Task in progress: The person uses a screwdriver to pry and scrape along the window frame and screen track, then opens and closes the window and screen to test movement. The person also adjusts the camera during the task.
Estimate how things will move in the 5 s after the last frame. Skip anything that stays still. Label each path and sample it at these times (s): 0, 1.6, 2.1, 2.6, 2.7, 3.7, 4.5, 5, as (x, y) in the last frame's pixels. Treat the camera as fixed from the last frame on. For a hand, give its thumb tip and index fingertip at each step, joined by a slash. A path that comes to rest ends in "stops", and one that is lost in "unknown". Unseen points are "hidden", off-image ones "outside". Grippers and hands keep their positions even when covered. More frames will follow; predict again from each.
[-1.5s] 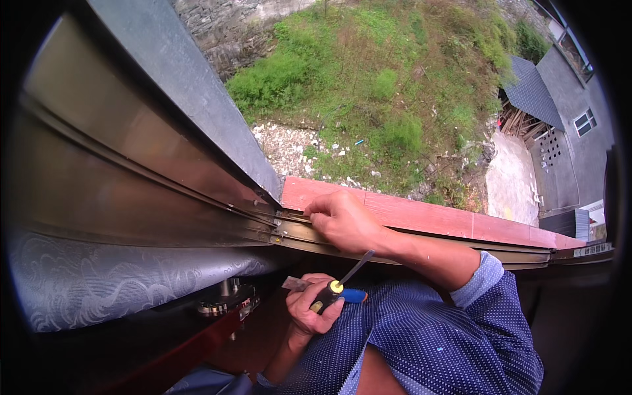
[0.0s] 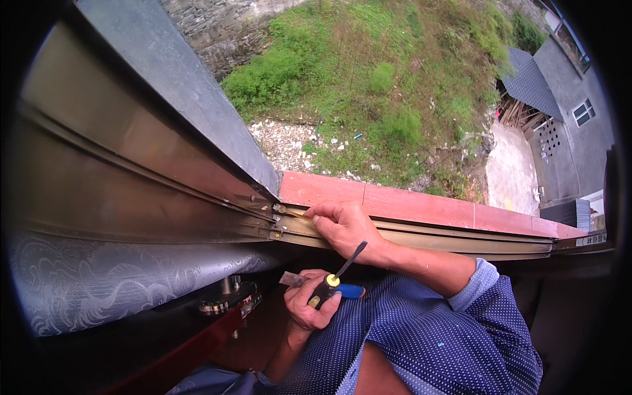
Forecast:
small gold metal spoon: (298, 213) (330, 208) (313, 215) (303, 215) (302, 213) (325, 208) (322, 232) (298, 229)
right hand: (315, 219)/(309, 217) (350, 206)/(338, 198) (331, 222)/(323, 216) (314, 217)/(307, 218) (313, 215)/(306, 217) (345, 209)/(336, 210) (340, 231)/(331, 229) (313, 228)/(306, 225)

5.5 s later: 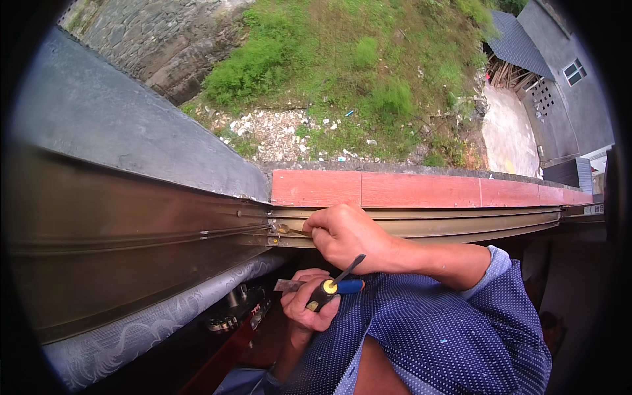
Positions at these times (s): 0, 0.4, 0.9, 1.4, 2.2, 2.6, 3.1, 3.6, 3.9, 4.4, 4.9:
small gold metal spoon: (299, 232) (296, 227) (295, 226) (295, 227) (296, 227) (300, 228) (312, 215) (383, 146) (333, 206) (303, 231) (300, 232)
right hand: (318, 231)/(310, 229) (311, 226)/(304, 224) (310, 224)/(303, 223) (311, 228)/(301, 222) (314, 229)/(302, 223) (316, 227)/(305, 224) (334, 210)/(321, 211) (392, 154)/(388, 149) (362, 206)/(347, 202) (323, 227)/(314, 226) (317, 236)/(307, 230)

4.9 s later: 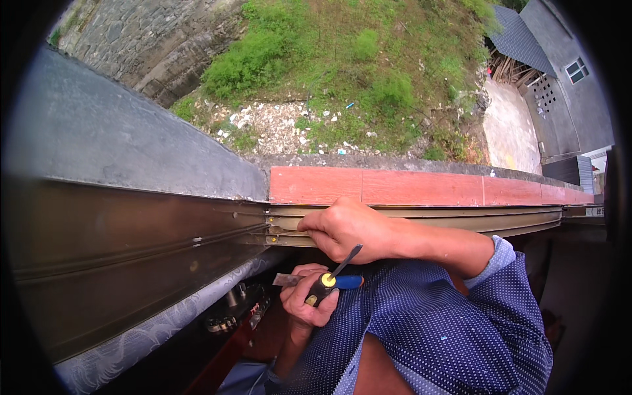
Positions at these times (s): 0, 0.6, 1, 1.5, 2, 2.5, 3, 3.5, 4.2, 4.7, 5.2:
small gold metal spoon: (298, 231) (293, 234) (292, 237) (293, 236) (294, 244) (298, 231) (294, 235) stops
right hand: (316, 235)/(305, 229) (318, 246)/(308, 235) (313, 248)/(300, 234) (317, 249)/(305, 237) (321, 260)/(307, 241) (324, 246)/(310, 232) (318, 246)/(306, 233) (316, 246)/(307, 236) (323, 253)/(307, 237) (322, 262)/(303, 240) (324, 255)/(309, 236)

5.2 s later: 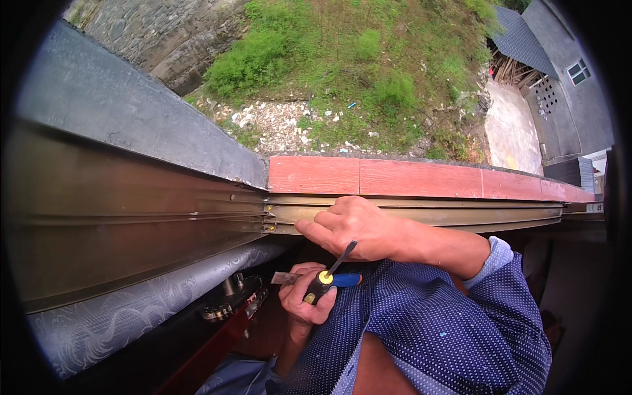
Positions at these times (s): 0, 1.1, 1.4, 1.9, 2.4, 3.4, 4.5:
small gold metal spoon: (292, 223) (296, 221) (311, 227) (298, 227) (288, 231) (292, 233) (340, 145)
black-yellow screwdriver and blue-handled scraper bunch: (323, 280) (323, 280) (323, 279) (311, 293) (307, 289) (309, 285) (312, 281)
left hand: (335, 287)/(323, 271) (334, 286)/(322, 270) (334, 286)/(322, 270) (328, 301)/(314, 278) (322, 295)/(308, 276) (324, 291)/(311, 275) (326, 287)/(314, 273)
right hand: (322, 244)/(307, 224) (329, 238)/(312, 222) (341, 236)/(334, 229) (327, 224)/(325, 228) (307, 232)/(302, 234) (312, 234)/(307, 233) (358, 157)/(354, 151)

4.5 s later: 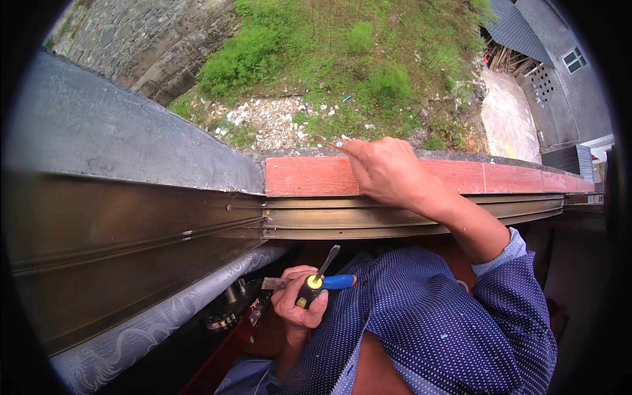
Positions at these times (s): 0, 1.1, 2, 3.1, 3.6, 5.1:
small gold metal spoon: (336, 146) (316, 234) (291, 236) (338, 136) (350, 145) (292, 200)
right hand: (355, 157)/(350, 151) (331, 237)/(328, 233) (309, 243)/(305, 239) (356, 143)/(351, 132) (366, 159)/(359, 150) (300, 195)/(298, 202)

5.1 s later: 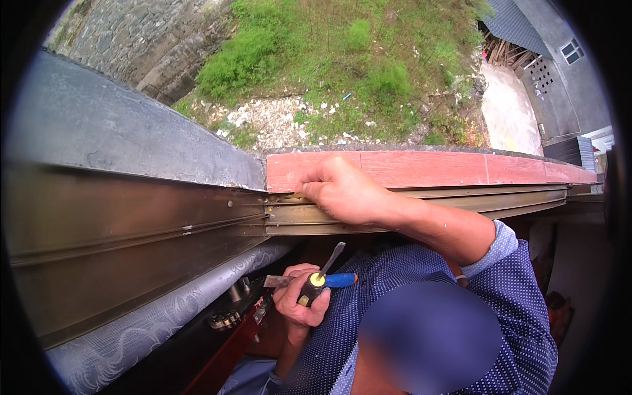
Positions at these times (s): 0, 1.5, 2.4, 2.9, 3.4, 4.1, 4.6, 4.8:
small gold metal spoon: (295, 196) (374, 119) (316, 215) (310, 217) (302, 214) (290, 213) stops
right hand: (303, 189)/(301, 197) (383, 127)/(384, 128) (346, 216)/(329, 213) (337, 223)/(323, 220) (324, 234)/(316, 224) (313, 229)/(301, 222) stops

